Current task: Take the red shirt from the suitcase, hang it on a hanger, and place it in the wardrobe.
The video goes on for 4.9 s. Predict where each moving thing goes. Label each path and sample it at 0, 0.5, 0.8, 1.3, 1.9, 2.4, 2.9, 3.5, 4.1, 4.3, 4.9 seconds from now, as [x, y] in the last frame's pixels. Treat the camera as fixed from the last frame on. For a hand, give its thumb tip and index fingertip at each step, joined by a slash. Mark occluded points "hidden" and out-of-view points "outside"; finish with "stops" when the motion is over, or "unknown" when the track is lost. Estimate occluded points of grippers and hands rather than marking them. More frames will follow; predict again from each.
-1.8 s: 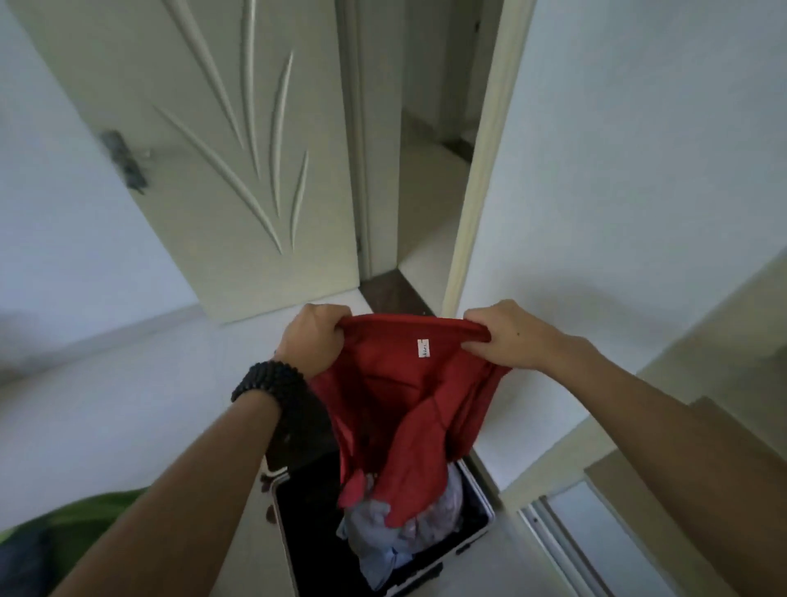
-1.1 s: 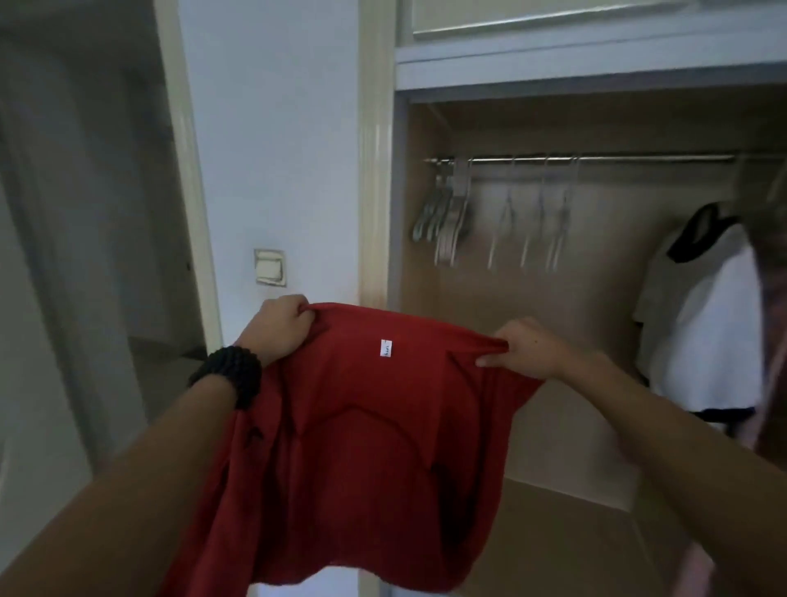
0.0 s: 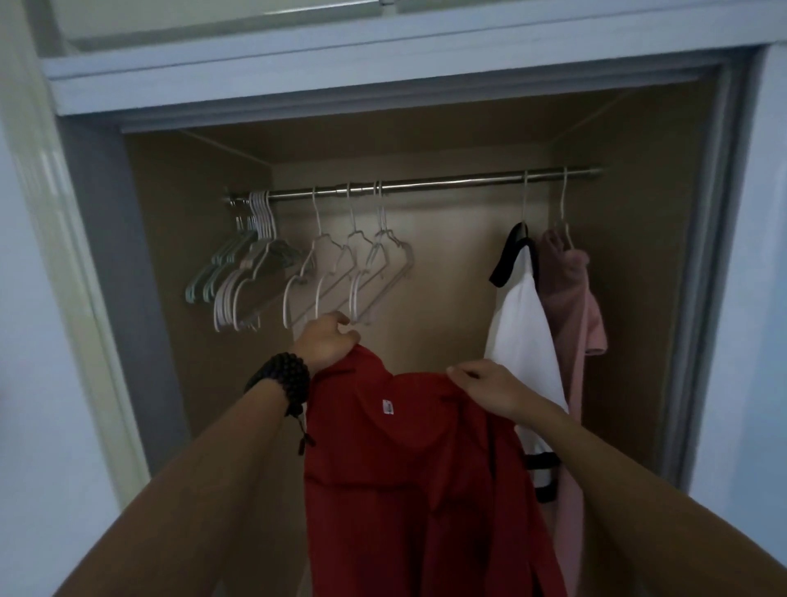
red shirt: [418, 486] [381, 466] [398, 456] [406, 434] [332, 451] [326, 466] [359, 466] [371, 466] [361, 482] [350, 483] [381, 478]
white hanger: [379, 268] [379, 268] [379, 268] [391, 239] [399, 282] [413, 296] [414, 311] [416, 339] [352, 386] [344, 405] [360, 373]
left hand: [356, 331]/[348, 322] [354, 327]/[362, 330] [401, 314]/[378, 307] [352, 258]/[354, 280] [288, 313]/[306, 318] [282, 410]/[291, 401] [300, 354]/[307, 358] [351, 307]/[355, 333] [309, 348]/[299, 366] [309, 360]/[301, 373] [342, 333]/[337, 352]
right hand: [447, 365]/[454, 391] [423, 356]/[431, 381] [439, 355]/[454, 382] [447, 348]/[446, 367] [405, 305]/[398, 321] [415, 311]/[403, 318] [419, 318]/[409, 338] [407, 360]/[404, 381] [438, 361]/[445, 362] [438, 346]/[441, 337] [412, 383]/[415, 360]

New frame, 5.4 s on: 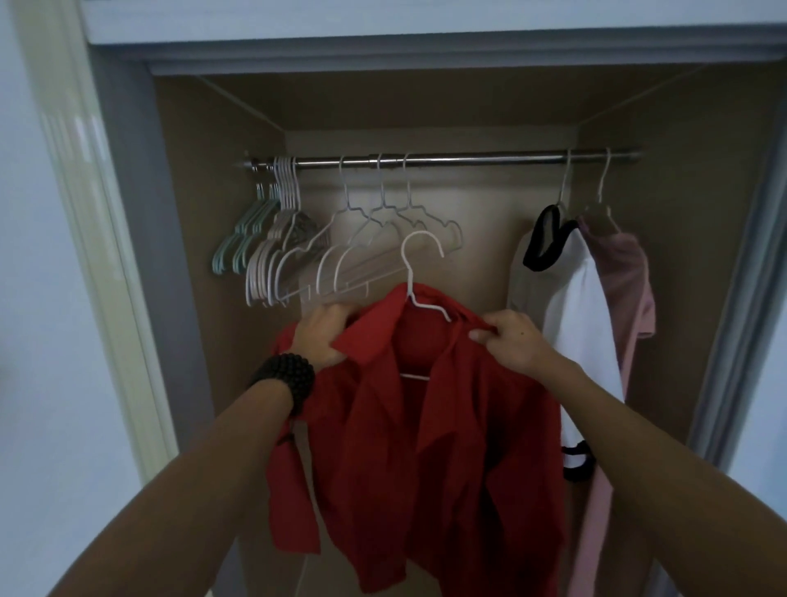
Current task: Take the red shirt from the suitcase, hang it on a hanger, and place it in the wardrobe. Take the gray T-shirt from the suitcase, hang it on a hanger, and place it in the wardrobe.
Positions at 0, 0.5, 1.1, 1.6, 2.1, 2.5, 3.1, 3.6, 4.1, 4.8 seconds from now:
red shirt: [424, 443] [425, 444] [434, 377] [481, 314] [502, 327] [526, 347] stops
white hanger: [416, 338] [431, 346] [453, 263] [494, 206] [517, 224] [532, 222] hidden hidden hidden hidden
white T-shirt with black trim: [568, 332] [568, 332] [568, 332] [604, 309] [648, 301] [672, 322] hidden hidden hidden hidden
left hand: [370, 327]/[368, 328] [361, 321]/[357, 327] [434, 285]/[443, 284] [497, 216]/[507, 219] [532, 236]/[542, 238] [543, 246]/[525, 252] outside outside outside outside
right hand: [473, 334]/[483, 348] [481, 342]/[479, 349] [543, 296]/[538, 294] [565, 239]/[577, 239] [596, 238]/[601, 219] [600, 241]/[599, 236] outside outside outside outside

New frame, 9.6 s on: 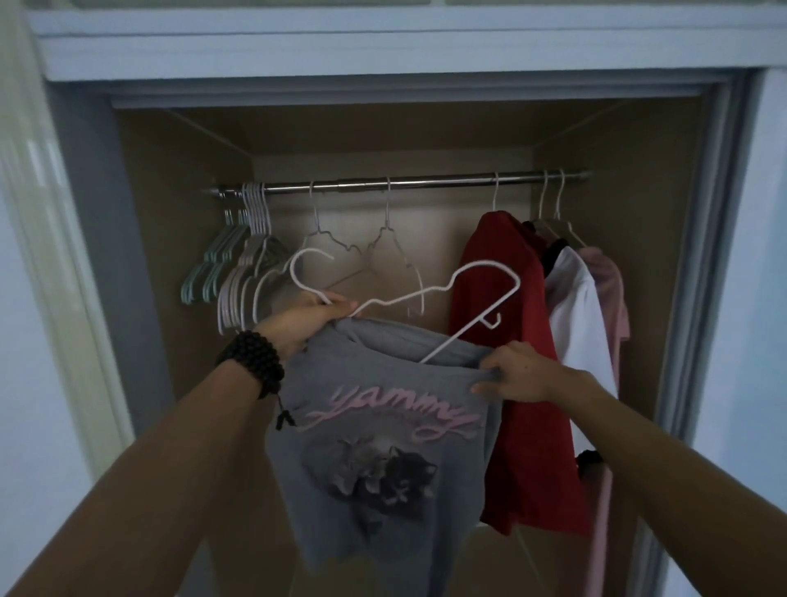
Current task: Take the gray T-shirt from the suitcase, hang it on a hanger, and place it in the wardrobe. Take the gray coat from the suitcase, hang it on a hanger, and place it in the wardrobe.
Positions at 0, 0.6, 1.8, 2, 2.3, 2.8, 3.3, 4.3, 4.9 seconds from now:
red shirt: [523, 369] [523, 369] [523, 369] [523, 369] [523, 369] [509, 343] [533, 335] [534, 352] [534, 352]
gray T-shirt with pink lettering: [387, 449] [331, 461] [353, 479] [331, 452] [412, 413] [444, 323] [475, 321] hidden hidden
white hanger: [498, 240] [498, 240] [498, 240] [498, 240] [498, 240] [494, 236] [519, 231] hidden hidden
white hanger: [393, 335] [339, 376] [380, 361] [372, 345] [404, 307] [453, 235] [478, 240] hidden hidden
left hand: [356, 304]/[363, 318] [355, 335]/[332, 361] [325, 358]/[300, 386] [333, 337]/[320, 342] [392, 319]/[404, 328] [458, 238]/[461, 251] [478, 256]/[480, 265] outside outside
right hand: [471, 388]/[503, 388] [411, 331]/[407, 331] [445, 377]/[446, 378] [452, 370]/[446, 364] [468, 348]/[460, 339] [514, 250]/[524, 231] [563, 249]/[555, 239] outside outside

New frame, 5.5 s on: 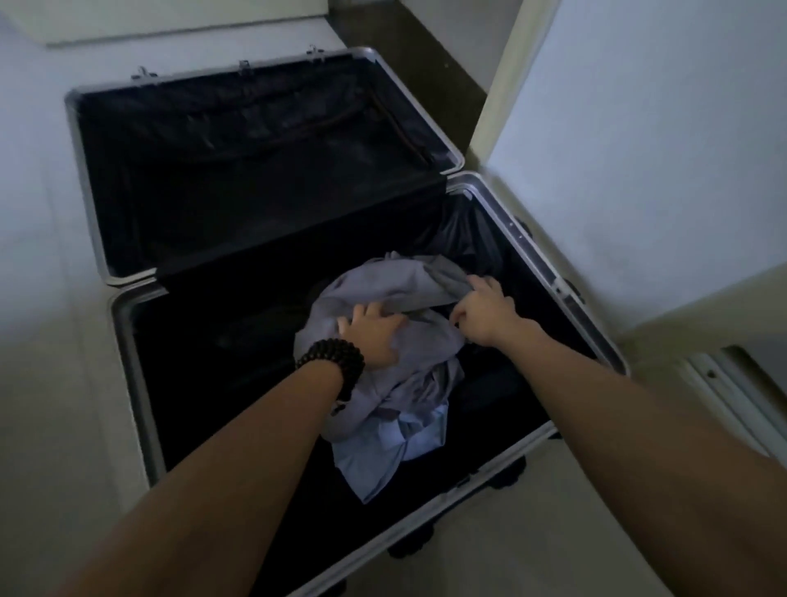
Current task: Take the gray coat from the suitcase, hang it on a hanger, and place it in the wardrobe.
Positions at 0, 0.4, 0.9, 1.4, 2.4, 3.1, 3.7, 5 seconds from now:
left hand: [397, 345]/[402, 325] [368, 330]/[393, 294] unknown
right hand: [459, 320]/[452, 325] [464, 266]/[449, 270] unknown

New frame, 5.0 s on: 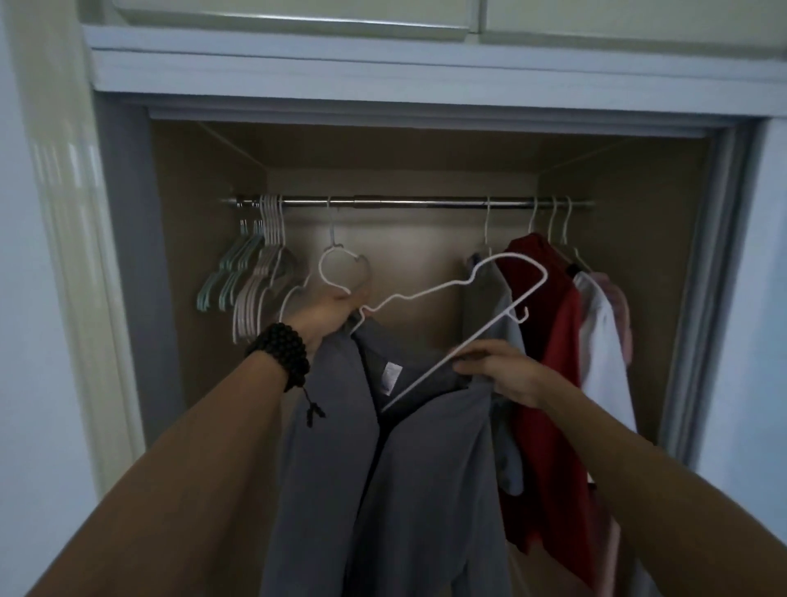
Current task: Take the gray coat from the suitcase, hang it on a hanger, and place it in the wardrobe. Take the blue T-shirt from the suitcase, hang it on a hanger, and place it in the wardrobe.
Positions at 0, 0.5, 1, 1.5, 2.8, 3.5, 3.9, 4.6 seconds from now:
gray T-shirt with pink lettering: [494, 345] [494, 345] [494, 345] [494, 345] [500, 348] [518, 358] [529, 382] hidden
gray zip-up coat: [393, 474] [395, 461] [384, 473] [373, 473] [420, 362] [441, 389] [441, 389] hidden
white hanger: [487, 271] [487, 271] [487, 271] [487, 271] [493, 265] [520, 277] [526, 306] hidden
white hanger: [412, 332] [367, 368] [355, 362] [372, 368] [434, 252] [446, 275] [446, 275] hidden
left hand: [368, 289]/[366, 316] [345, 325]/[330, 346] [351, 302]/[342, 336] [315, 373]/[288, 387] [427, 253]/[425, 258] [423, 307]/[430, 326] [239, 548]/[256, 520] unknown
right hand: [455, 369]/[448, 360] [508, 310]/[500, 300] [447, 339]/[426, 325] [445, 361]/[439, 368] [492, 276]/[502, 291] [510, 289]/[511, 288] [357, 483]/[347, 487] outside

